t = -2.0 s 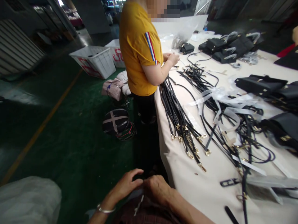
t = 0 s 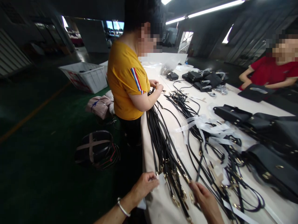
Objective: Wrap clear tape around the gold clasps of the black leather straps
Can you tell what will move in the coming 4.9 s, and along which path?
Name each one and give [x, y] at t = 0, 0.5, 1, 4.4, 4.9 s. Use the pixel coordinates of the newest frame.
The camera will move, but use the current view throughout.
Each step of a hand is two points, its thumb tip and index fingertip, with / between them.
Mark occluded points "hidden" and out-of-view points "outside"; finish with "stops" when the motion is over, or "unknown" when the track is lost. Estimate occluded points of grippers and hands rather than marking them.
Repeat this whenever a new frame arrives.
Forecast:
black leather strap with gold clasps: [183, 167] outside outside hidden hidden
translucent plastic sleeve: [159, 179] outside outside outside outside
left hand: [160, 183]/[157, 186] outside outside outside outside

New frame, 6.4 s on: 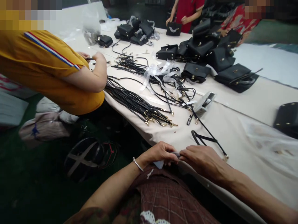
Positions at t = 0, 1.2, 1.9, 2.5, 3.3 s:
black leather strap with gold clasps: [189, 157] [290, 215] [286, 196] [284, 205] hidden
translucent plastic sleeve: [173, 156] [258, 182] [272, 195] [280, 206] outside
left hand: [178, 160]/[178, 160] [273, 198]/[258, 172] outside/[266, 182] [292, 209]/[274, 206] unknown
right hand: [183, 157]/[184, 158] [282, 189]/[267, 194] [294, 205]/[283, 207] [296, 216]/[286, 214] unknown

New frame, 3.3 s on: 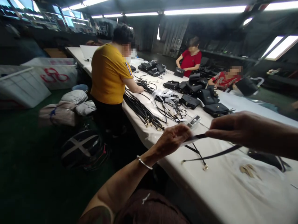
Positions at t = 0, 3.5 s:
black leather strap with gold clasps: [221, 149] [200, 111]
translucent plastic sleeve: [187, 141] [193, 116]
left hand: [194, 133]/[192, 138] [184, 129]/[186, 126]
right hand: [201, 133]/[214, 139] [206, 95]/[198, 94]

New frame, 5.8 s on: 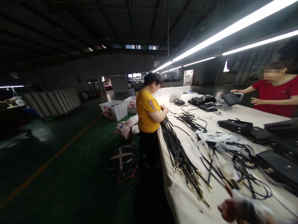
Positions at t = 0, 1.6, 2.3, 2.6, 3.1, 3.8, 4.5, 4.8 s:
black leather strap with gold clasps: hidden [222, 195] [233, 160] [236, 163] [221, 184] [210, 204] outside outside
translucent plastic sleeve: hidden [222, 195] [233, 160] [236, 163] [221, 184] [210, 204] outside outside

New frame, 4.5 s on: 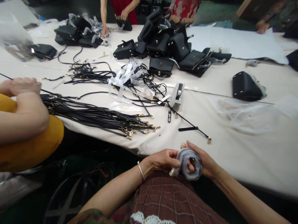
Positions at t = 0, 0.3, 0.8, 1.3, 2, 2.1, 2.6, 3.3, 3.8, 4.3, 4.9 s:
black leather strap with gold clasps: [189, 164] [178, 147] [163, 134] [162, 132] [165, 132] [165, 132] [155, 120] [157, 123] [158, 123] [154, 126] [154, 126]
translucent plastic sleeve: [189, 164] [178, 147] [163, 134] [162, 132] [165, 132] [165, 132] [155, 120] [157, 123] [158, 123] [154, 126] [154, 126]
piece of clear tape: hidden hidden hidden hidden hidden hidden hidden [159, 121] [160, 126] [155, 130] [154, 130]
left hand: [181, 166]/[186, 164] [176, 154]/[171, 152] [163, 140]/[163, 139] [163, 139]/[163, 139] [163, 138]/[163, 139] [164, 138]/[165, 139] [154, 121]/[156, 123] [158, 125]/[158, 126] [161, 128]/[158, 129] [156, 130]/[152, 126] [157, 133]/[155, 134]
right hand: [185, 141]/[186, 156] [180, 133]/[179, 138] [166, 139]/[167, 141] [164, 134]/[167, 135] [163, 107]/[160, 107] [164, 97]/[162, 100] [169, 92]/[166, 96] [160, 124]/[156, 124] [160, 126]/[159, 126] [158, 129]/[155, 128] [156, 128]/[156, 128]

